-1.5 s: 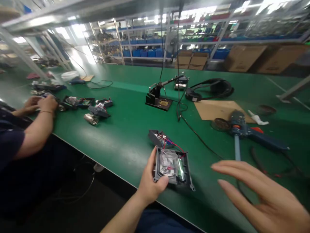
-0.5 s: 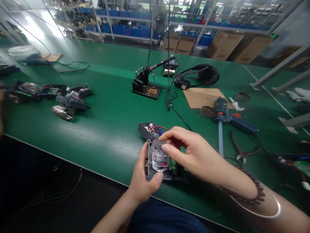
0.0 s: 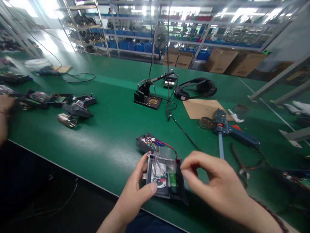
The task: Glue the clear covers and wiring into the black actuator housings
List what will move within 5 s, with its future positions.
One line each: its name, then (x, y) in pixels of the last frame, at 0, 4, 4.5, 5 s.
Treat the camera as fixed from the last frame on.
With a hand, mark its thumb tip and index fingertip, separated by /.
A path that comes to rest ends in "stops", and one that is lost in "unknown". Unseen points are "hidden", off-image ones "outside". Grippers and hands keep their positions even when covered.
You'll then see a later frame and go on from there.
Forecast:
black actuator housing with wired circuit board: (165, 177) (169, 176) (173, 179) (163, 164)
clear plastic cover: (166, 156) (171, 158) (176, 168) (158, 146)
blue hot glue gun: (223, 124) hidden hidden (237, 124)
left hand: (156, 181)/(148, 154) (172, 191)/(151, 157) (171, 191)/(149, 164) (151, 166)/(149, 150)

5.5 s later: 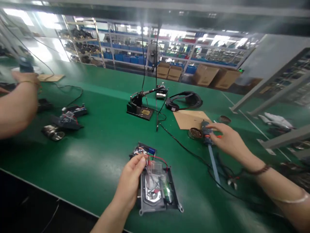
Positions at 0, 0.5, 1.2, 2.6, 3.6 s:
black actuator housing with wired circuit board: (158, 190) (151, 200) (149, 198) (164, 208) (164, 210)
clear plastic cover: (155, 173) (154, 193) (152, 194) (165, 220) (165, 217)
left hand: (150, 158)/(147, 158) (152, 162)/(149, 161) (144, 184)/(150, 189) (166, 202)/(168, 197) (167, 202)/(169, 194)
right hand: (212, 135)/(204, 132) (157, 192)/(150, 186) (161, 208)/(151, 201) (165, 197)/(170, 168) (165, 195)/(169, 177)

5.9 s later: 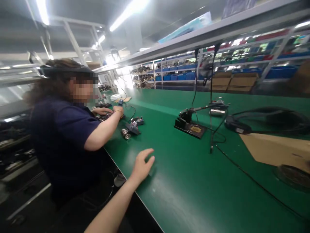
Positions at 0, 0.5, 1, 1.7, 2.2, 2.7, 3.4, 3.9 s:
black actuator housing with wired circuit board: (132, 129) (136, 130) outside outside outside outside outside outside
clear plastic cover: hidden hidden (234, 223) outside outside outside outside outside
left hand: (152, 158)/(154, 151) (138, 133)/(136, 132) (206, 202)/(205, 195) outside/(219, 208) outside/(220, 217) outside/(227, 225) outside/(227, 225) outside/(226, 221)

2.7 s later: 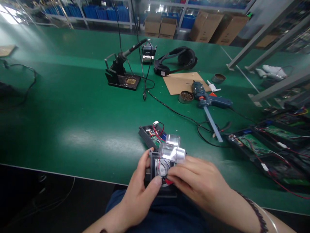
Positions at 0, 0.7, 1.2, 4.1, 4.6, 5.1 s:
blue hot glue gun: (203, 96) (203, 96) (203, 96) hidden (210, 185) (205, 95)
black actuator housing with wired circuit board: (164, 173) (164, 176) (165, 172) (159, 156) (155, 158) (145, 151)
clear plastic cover: (171, 149) (172, 148) (170, 141) (170, 133) (158, 135) (144, 129)
left hand: (158, 175)/(151, 151) (155, 174)/(151, 150) (155, 168)/(151, 148) (158, 165)/(142, 142) (160, 172)/(135, 144) (146, 161)/(129, 139)
right hand: (172, 173)/(170, 178) (174, 173)/(172, 178) (174, 166)/(172, 175) unknown

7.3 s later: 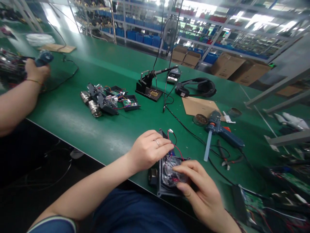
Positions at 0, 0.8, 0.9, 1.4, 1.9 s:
black actuator housing with wired circuit board: (172, 177) (172, 176) (172, 177) (174, 184) (176, 185)
clear plastic cover: (172, 172) (173, 173) (173, 175) (175, 185) (178, 192)
left hand: (170, 148)/(173, 147) (159, 174)/(160, 167) (161, 176)/(166, 175) (175, 178)/(175, 179) (176, 183)/(179, 176)
right hand: (180, 182)/(173, 172) (177, 183)/(173, 177) (175, 186)/(171, 180) (187, 193)/(183, 184) (183, 176)/(187, 156)

